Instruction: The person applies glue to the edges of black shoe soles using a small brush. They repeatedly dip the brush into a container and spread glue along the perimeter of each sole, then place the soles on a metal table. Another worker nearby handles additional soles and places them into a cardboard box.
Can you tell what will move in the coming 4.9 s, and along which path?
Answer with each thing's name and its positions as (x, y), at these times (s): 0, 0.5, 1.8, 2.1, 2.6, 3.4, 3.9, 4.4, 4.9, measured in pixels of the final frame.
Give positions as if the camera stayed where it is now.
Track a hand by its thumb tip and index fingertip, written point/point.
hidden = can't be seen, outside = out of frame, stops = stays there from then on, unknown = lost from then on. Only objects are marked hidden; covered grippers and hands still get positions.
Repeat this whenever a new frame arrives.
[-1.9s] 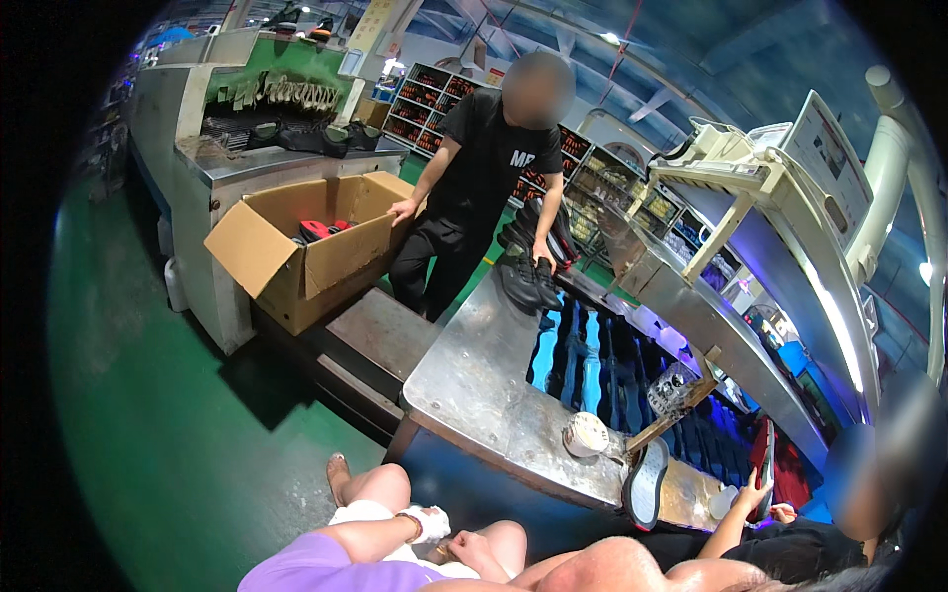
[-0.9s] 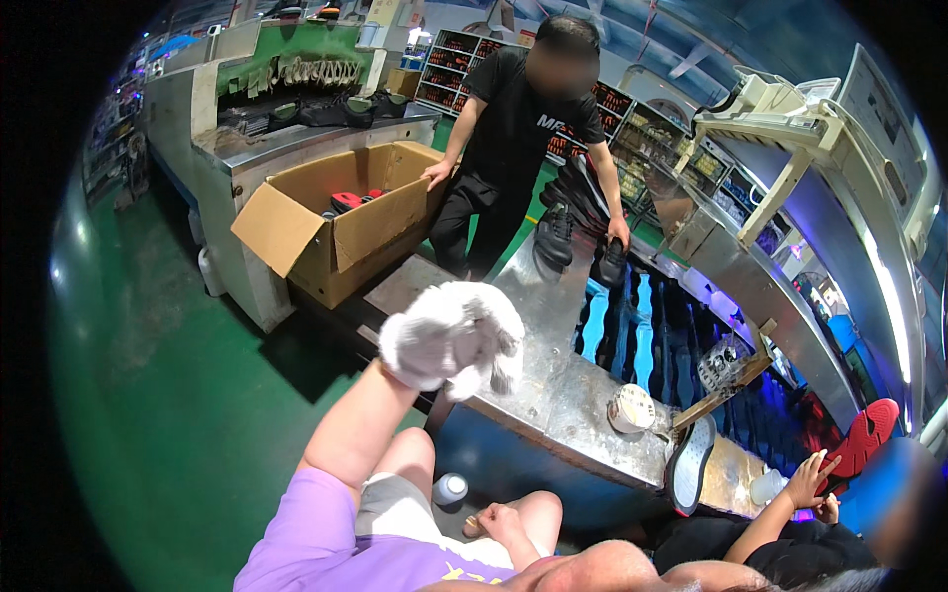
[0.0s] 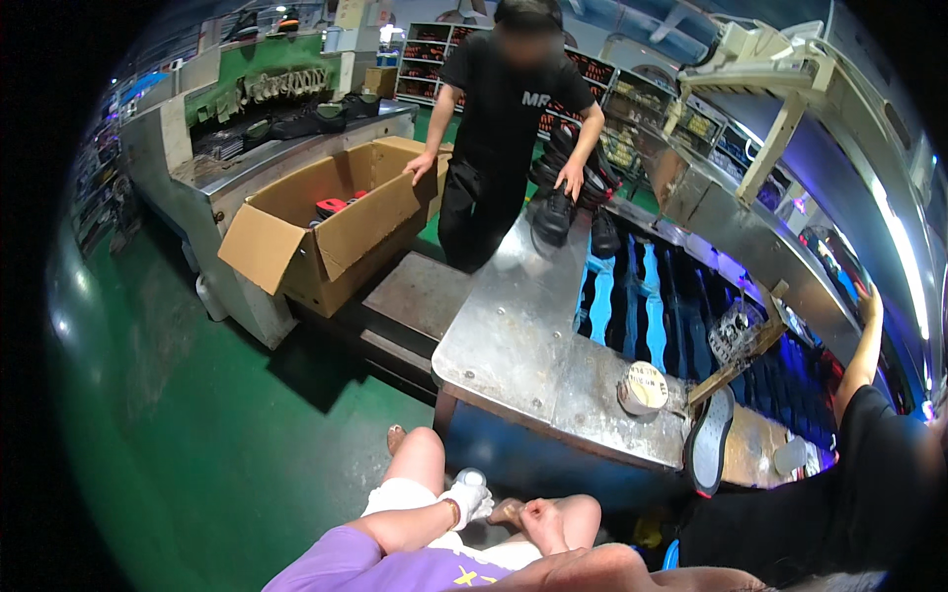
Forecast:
small glue brush: (585, 450) (653, 386) (638, 389) (642, 388) (649, 386) (654, 384) (657, 390) stops
left hand: (485, 490)/(488, 491) (478, 491)/(480, 495) (473, 492)/(474, 497) (472, 492)/(473, 497) (479, 494)/(481, 495) (491, 497)/(494, 499) (490, 499)/(493, 500) (519, 495)/(526, 500) (553, 297)/(559, 253)
right hand: (521, 510)/(525, 510) (656, 390)/(663, 393) (641, 388)/(645, 394) (645, 390)/(647, 394) (653, 386)/(659, 386) (661, 391)/(666, 390) (661, 393)/(668, 391) (662, 397)/(668, 398) (663, 401)/(669, 401)

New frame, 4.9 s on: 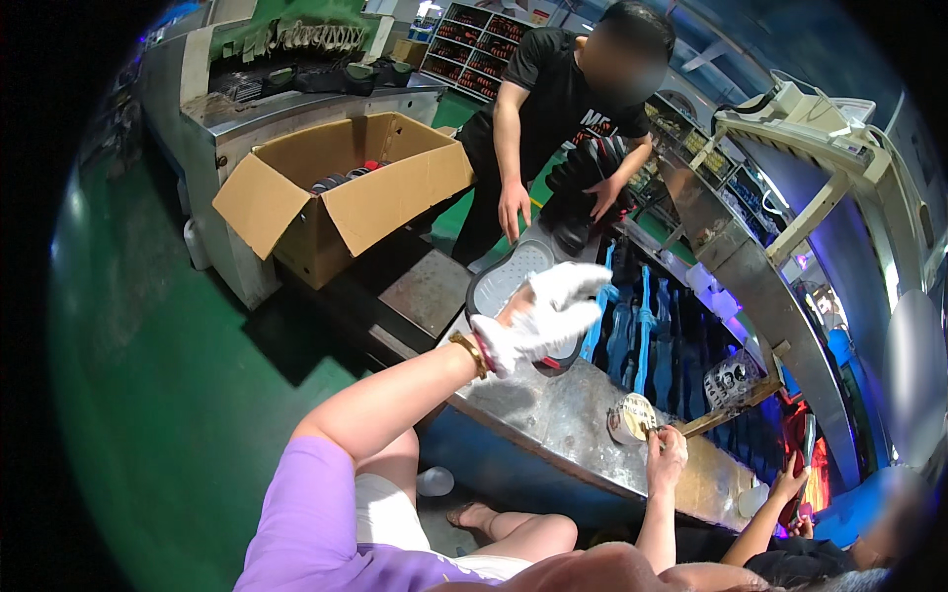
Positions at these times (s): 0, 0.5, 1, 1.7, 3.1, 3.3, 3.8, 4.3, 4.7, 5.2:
small glue brush: (652, 431) (652, 435) (652, 425) (654, 429) (520, 488) (517, 485) (525, 478) (525, 480) (507, 500) (514, 498)
black and grey sole with red tip: (561, 343) (561, 343) (588, 367) (581, 428) (555, 409) (554, 415) (547, 411) (552, 418) (527, 403) (539, 416)
black and grey sole with red tip: (507, 281) (507, 281) (516, 323) (570, 359) stops
left hand: (583, 323)/(596, 278) (529, 357)/(536, 339) (520, 407)/(532, 394) (497, 424)/(504, 425) (495, 461)/(473, 429) (491, 463)/(484, 446) (491, 459)/(487, 445) (493, 458)/(502, 456) (476, 464)/(480, 456) (487, 464)/(481, 447)
right hand: (653, 436)/(659, 437) (655, 442)/(661, 443) (657, 434)/(662, 435) (655, 438)/(660, 437) (523, 500)/(533, 498) (521, 495)/(531, 496) (529, 489)/(537, 490) (528, 493)/(537, 494) (514, 515)/(521, 512) (517, 511)/(530, 512)

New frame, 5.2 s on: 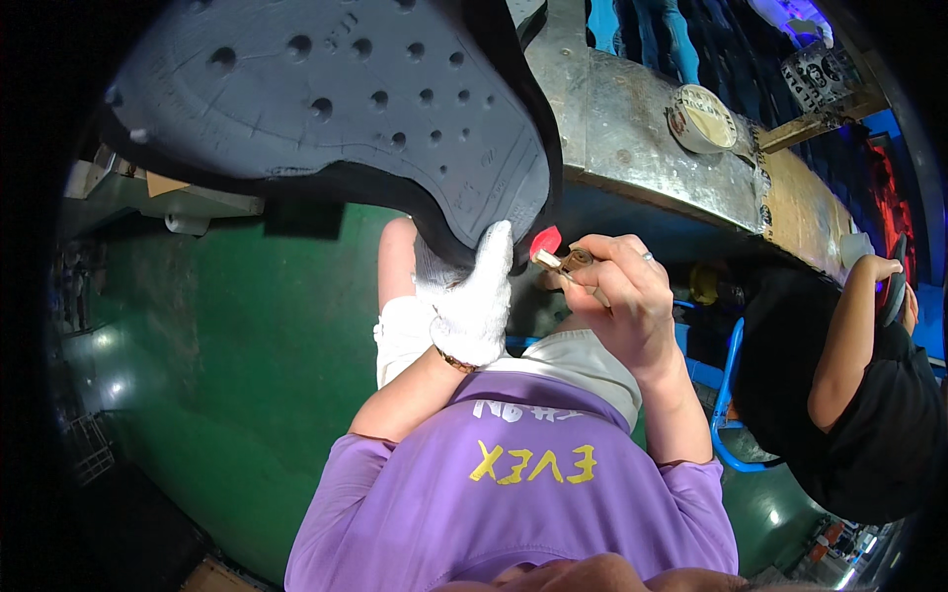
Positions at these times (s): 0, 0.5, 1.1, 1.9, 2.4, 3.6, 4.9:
small glue brush: (560, 263) (590, 240) (563, 275) (582, 240) (564, 269) hidden (550, 287)
black and grey sole with red tip: (378, 107) (369, 108) (349, 99) (335, 93) (325, 95) (604, 119) (801, 215)
black and grey sole with red tip: (527, 18) (527, 18) (527, 18) (527, 18) (527, 18) (527, 18) (460, 42)
left hand: (504, 227)/(492, 204) (508, 227)/(534, 222) (487, 222)/(459, 196) (496, 227)/(455, 193) (496, 228)/(472, 196) (571, 261)/(538, 210) (493, 142)/(487, 123)
right hand: (571, 281)/(586, 280) (601, 259)/(612, 258) (579, 297)/(591, 292) (591, 268)/(605, 267) (575, 298)/(590, 290) (584, 305)/(590, 304) (560, 277)/(564, 280)

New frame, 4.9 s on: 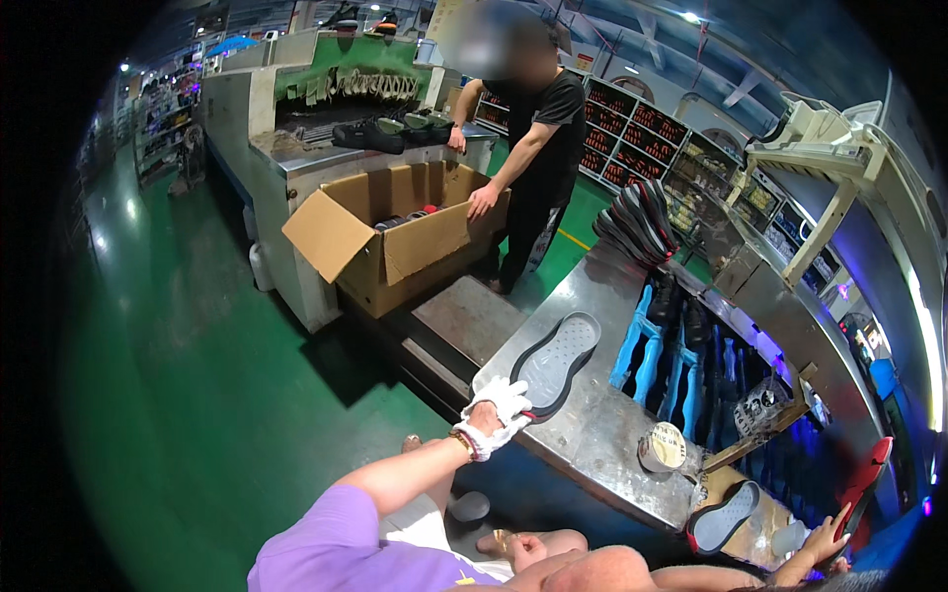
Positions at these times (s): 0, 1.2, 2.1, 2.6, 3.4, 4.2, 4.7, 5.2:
small glue brush: (501, 542) (679, 447) (665, 450) (673, 465) (554, 473) (555, 472) (547, 477) (541, 494)
black and grey sole with red tip: (552, 367) (569, 423) (569, 421) (554, 418) (518, 343) (523, 354) (528, 364) (525, 367)
left hand: (523, 422)/(526, 409) (494, 439)/(506, 441) (506, 441)/(517, 441) (507, 460)/(513, 454) (501, 437)/(495, 429) (504, 452)/(493, 437) (502, 455)/(504, 444) (501, 451)/(501, 437)
right hand: (512, 537)/(514, 541) (681, 450)/(686, 453) (664, 458)/(670, 458) (672, 470)/(679, 471) (555, 485)/(566, 485) (554, 483)/(564, 482) (544, 491)/(554, 490) (541, 511)/(553, 506)

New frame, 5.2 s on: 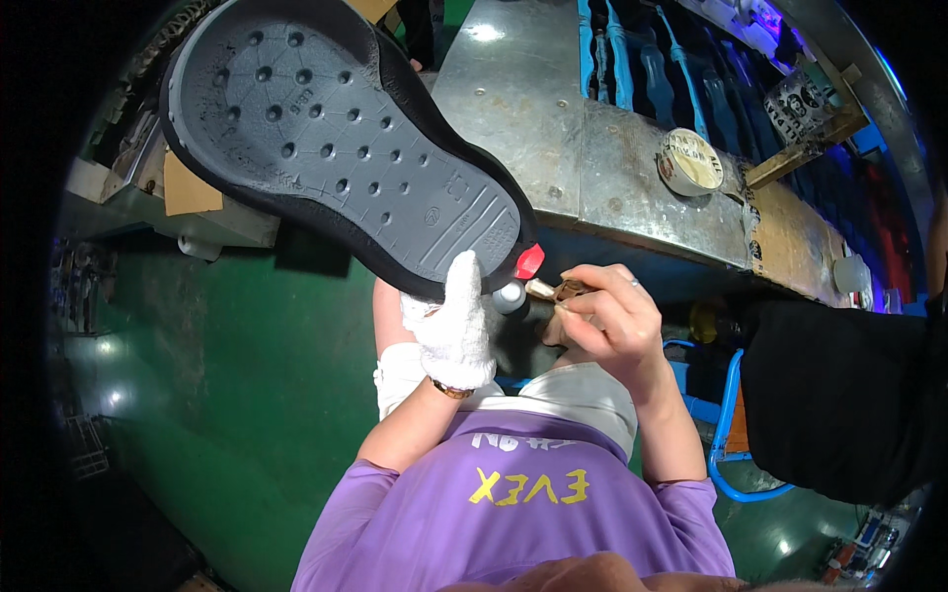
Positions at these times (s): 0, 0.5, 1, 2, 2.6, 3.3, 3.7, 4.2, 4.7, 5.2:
small glue brush: (552, 292) (568, 265) (565, 268) (575, 279) (556, 287) (557, 300) (580, 276) (569, 282) (555, 305) (587, 287)
black and grey sole with red tip: (344, 148) (352, 147) (366, 148) (342, 153) (354, 154) (343, 157) (350, 158) (344, 160) (337, 162) (340, 168)
left hand: (468, 258)/(462, 236) (479, 270)/(482, 242) (484, 263)/(463, 244) (470, 274)/(446, 251) (472, 275)/(453, 256) (471, 277)/(448, 255) (480, 281)/(460, 259) (478, 280)/(458, 258) (469, 280)/(450, 261) (472, 285)/(439, 258)
right hand: (564, 313)/(576, 304) (575, 282)/(589, 280) (574, 287)/(585, 284) (585, 298)/(596, 294) (566, 314)/(576, 304) (570, 319)/(582, 315) (588, 295)/(600, 294) (579, 306)/(590, 301) (564, 330)/(577, 323) (595, 303)/(607, 303)

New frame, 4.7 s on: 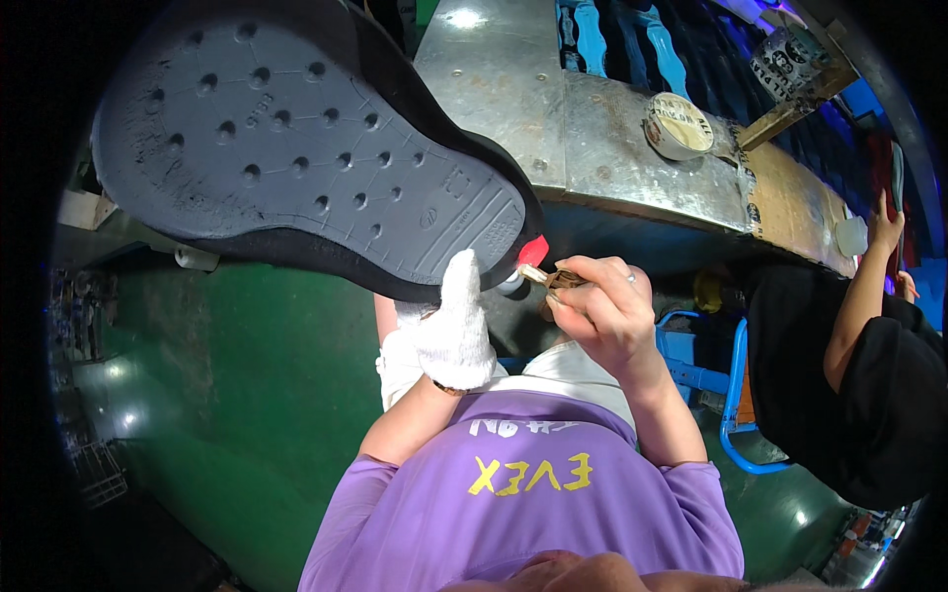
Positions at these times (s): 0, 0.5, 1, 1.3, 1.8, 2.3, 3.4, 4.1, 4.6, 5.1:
small glue brush: (545, 278) (577, 257) (541, 284) (547, 287) (583, 258) (547, 285) (542, 288) (589, 254) hidden hidden
black and grey sole with red tip: (314, 155) (315, 160) (310, 159) (304, 162) (303, 170) (308, 158) (314, 160) (324, 147) (722, 270) (789, 199)
left hand: (456, 259)/(436, 243) (459, 264)/(424, 240) (462, 264)/(436, 238) (465, 267)/(462, 239) (488, 275)/(487, 244) (470, 268)/(454, 241) (462, 265)/(447, 243) (469, 270)/(441, 245) (672, 301)/(652, 272) (722, 252)/(727, 244)
right hand: (557, 304)/(569, 295) (587, 274)/(599, 273) (548, 312)/(564, 305) (558, 311)/(572, 305) (586, 281)/(602, 281) (558, 313)/(570, 305) (553, 315)/(564, 308) (592, 270)/(606, 274) (554, 298)/(560, 296) (560, 294)/(566, 295)

